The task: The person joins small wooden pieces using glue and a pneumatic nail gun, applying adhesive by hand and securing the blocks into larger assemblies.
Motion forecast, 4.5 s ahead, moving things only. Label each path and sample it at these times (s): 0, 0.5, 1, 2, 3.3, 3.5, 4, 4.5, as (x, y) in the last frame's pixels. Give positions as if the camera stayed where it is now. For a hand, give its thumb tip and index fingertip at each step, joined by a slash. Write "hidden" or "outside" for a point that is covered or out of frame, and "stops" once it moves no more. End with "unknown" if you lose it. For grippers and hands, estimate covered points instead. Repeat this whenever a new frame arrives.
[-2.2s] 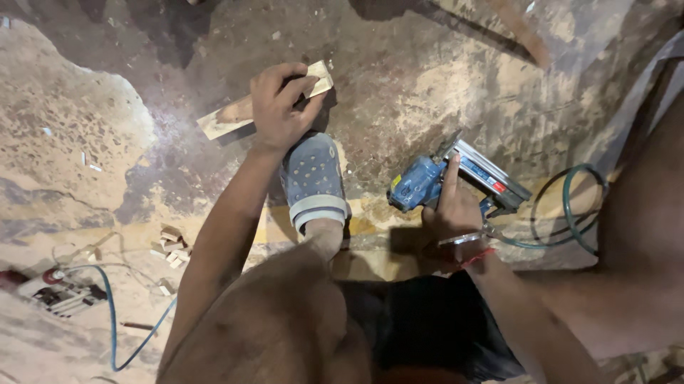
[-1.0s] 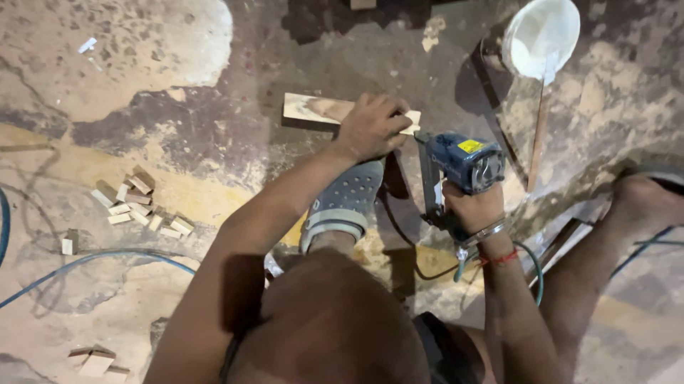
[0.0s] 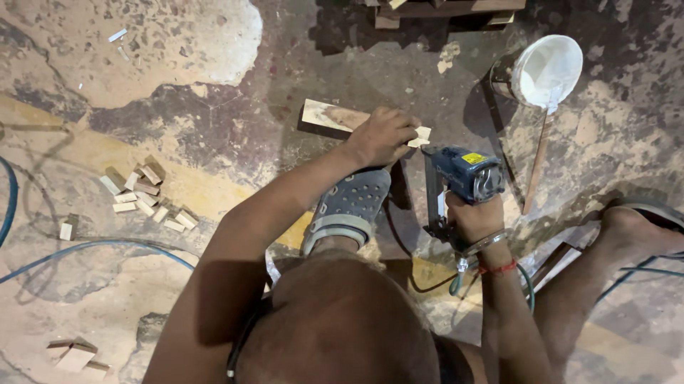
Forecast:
two-tone wooden strip assembly: (366, 123) (368, 121) (360, 118) (433, 150) stops
blue pneumatic nail gun: (462, 181) (459, 177) (469, 231) (464, 265) stops
glue-tipped wooden stick: (541, 149) (541, 149) (541, 149) hidden (540, 160) (562, 167) (471, 252) (466, 228)
small wooden block: hidden hidden hidden hidden (220, 167) (348, 181) (429, 202) (425, 195)
left hand: (409, 151)/(414, 137) (408, 145)/(416, 136) (386, 151)/(404, 106) (335, 129)/(338, 119) (205, 169)/(223, 155) (344, 197)/(347, 170) (423, 211)/(437, 197) (416, 201)/(428, 190)
right hand: (451, 195)/(449, 188) (447, 189)/(448, 186) (454, 249)/(473, 238) (488, 236)/(504, 228) (528, 188)/(527, 173) (527, 208)/(522, 192) (442, 279)/(438, 263) (427, 261)/(430, 240)

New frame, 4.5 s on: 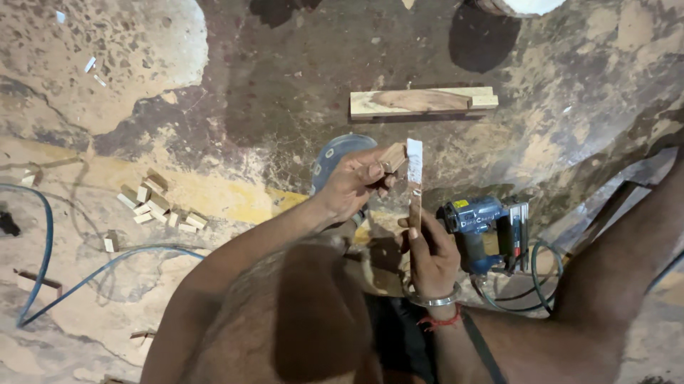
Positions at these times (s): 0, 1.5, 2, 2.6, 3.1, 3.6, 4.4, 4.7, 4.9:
two-tone wooden strip assembly: (423, 102) (423, 102) (423, 102) (423, 102) (423, 102) (423, 102) (423, 102) (431, 112) (450, 123)
glue-tipped wooden stick: (415, 190) (423, 177) (408, 202) (553, 52) (529, 76) stops
small wooden block: (392, 158) (385, 149) (384, 145) (365, 135) (363, 130) (382, 151) (433, 105) (471, 110) (465, 122)
left hand: (376, 168)/(401, 151) (369, 162)/(393, 143) (369, 160)/(391, 141) (357, 144)/(369, 128) (353, 126)/(363, 139) (378, 153)/(371, 161) (364, 132)/(355, 94) (368, 127)/(366, 98) (386, 123)/(390, 91)
right hand: (414, 231)/(416, 207) (426, 224)/(435, 204) (417, 236)/(422, 215) (539, 106)/(559, 85) (491, 129)/(520, 102) (383, 165)/(387, 142) (426, 118)/(433, 101) (468, 120)/(477, 103) (464, 129)/(473, 112)

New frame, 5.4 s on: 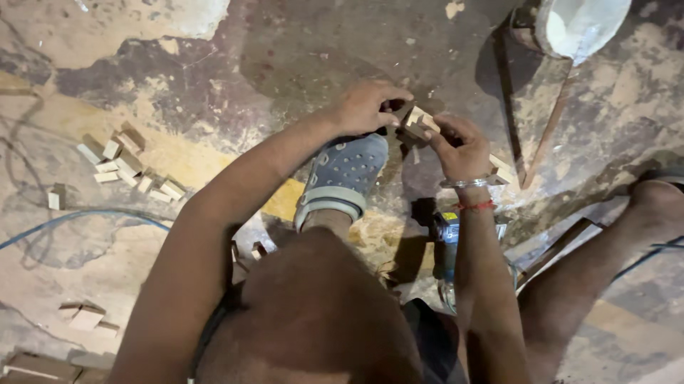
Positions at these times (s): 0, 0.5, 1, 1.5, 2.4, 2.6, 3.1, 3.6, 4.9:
blue pneumatic nail gun: (451, 237) (451, 237) (451, 237) (451, 237) (479, 231) (491, 205) (479, 139) (475, 135) (482, 145)
left hand: (396, 127)/(411, 95) (403, 134)/(412, 106) (408, 134)/(413, 112) (405, 132)/(409, 114) (405, 130)/(410, 115) (406, 131)/(409, 114) (403, 131)/(413, 118) (402, 132)/(414, 116) (410, 136)/(421, 122)
right hand: (428, 134)/(437, 120) (421, 133)/(431, 117) (419, 132)/(427, 117) (452, 177)/(466, 161) (454, 244)/(480, 224) (475, 217)/(474, 209) (476, 153)/(476, 154) (472, 149)/(473, 154) (476, 160)/(478, 161)

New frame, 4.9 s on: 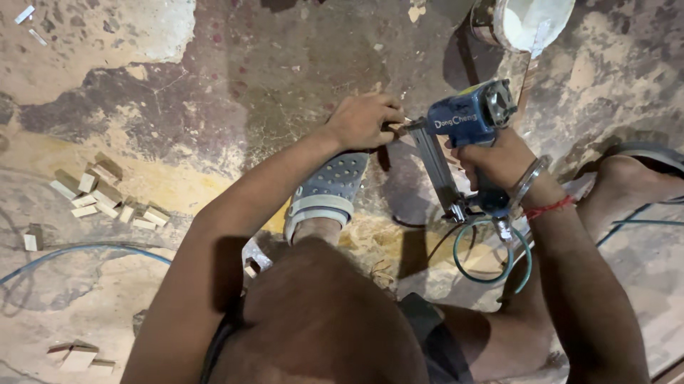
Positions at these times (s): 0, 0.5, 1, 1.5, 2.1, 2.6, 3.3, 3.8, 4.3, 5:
two-tone wooden strip assembly: (446, 148) (444, 149) (432, 143) (438, 138) (419, 151) (410, 162) (380, 158) (383, 165) (382, 161) (388, 152)
blue pneumatic nail gun: (462, 139) (458, 136) (484, 162) (435, 228) (429, 226) (394, 233) stops
small wooden block: (400, 129) (398, 129) (398, 128) hidden hidden hidden (325, 128) (332, 132) (320, 127) (324, 129)
left hand: (392, 135)/(401, 122) (390, 136)/(400, 122) (394, 142)/(402, 120) (375, 140)/(412, 106) (381, 170)/(371, 150) (364, 178)/(366, 144) (311, 146)/(323, 120) (313, 149)/(324, 128) (307, 137)/(318, 120) (342, 163)/(357, 116)
right hand: (458, 152)/(460, 153) (454, 151)/(461, 162) (474, 176)/(478, 172) (421, 247)/(454, 221) (410, 230)/(422, 213) (386, 228)/(392, 209) (422, 207)/(451, 181) (432, 221)/(461, 204) (449, 215)/(454, 202) (442, 188)/(439, 168)

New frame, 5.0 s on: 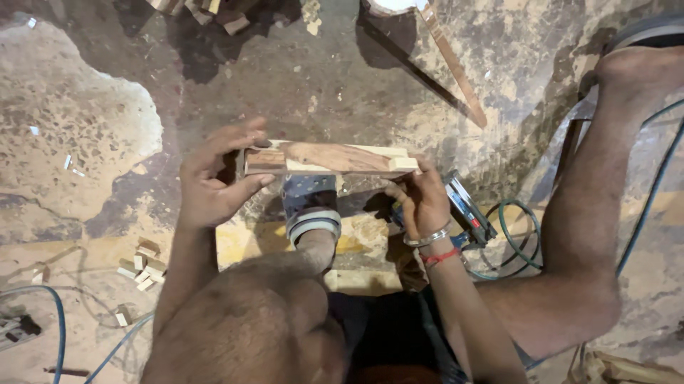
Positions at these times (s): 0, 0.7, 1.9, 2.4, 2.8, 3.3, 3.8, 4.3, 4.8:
two-tone wooden strip assembly: (331, 159) (228, 158) (263, 130) (228, 123) (229, 100) (231, 99) (232, 107) (238, 99) (240, 102)
long pale wooden board: hidden hidden hidden hidden hidden (355, 54) (309, 117) (307, 124) (299, 123)
left hand: (271, 182)/(256, 142) (171, 183)/(154, 160) (227, 146)/(199, 105) (239, 126)/(194, 68) (251, 107)/(207, 47) (252, 122)/(211, 60) (255, 123)/(211, 76) (263, 120)/(216, 70) (258, 120)/(216, 70)
right hand: (421, 173)/(415, 156) (388, 199)/(387, 183) unknown

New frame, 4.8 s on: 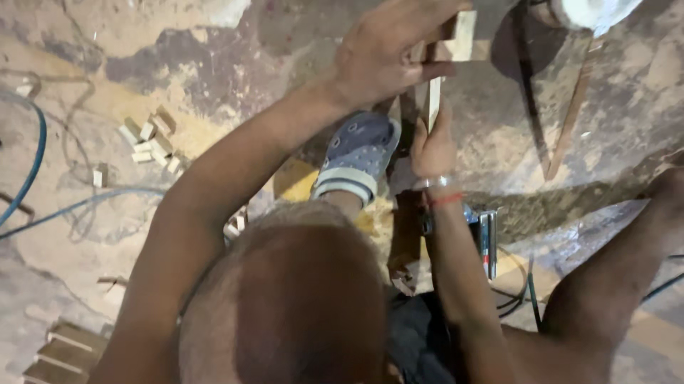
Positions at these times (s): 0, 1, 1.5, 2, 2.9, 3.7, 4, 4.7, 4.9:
two-tone wooden strip assembly: (454, 49) (449, 44) (447, 42) (403, 54) (352, 68) (372, 63) (377, 67) (374, 59) (374, 57)
long pale wooden board: (434, 91) (514, 79) (423, 80) (517, 77) (478, 85) (494, 96) (481, 87) (494, 101) (495, 99)
right hand: (424, 117)/(447, 104) (437, 121)/(462, 106) (422, 114)/(450, 94) (460, 142)/(473, 131) (446, 146)/(459, 137) (450, 155)/(466, 139) (455, 152)/(466, 136) (468, 155)/(471, 143) (468, 154)/(471, 141)

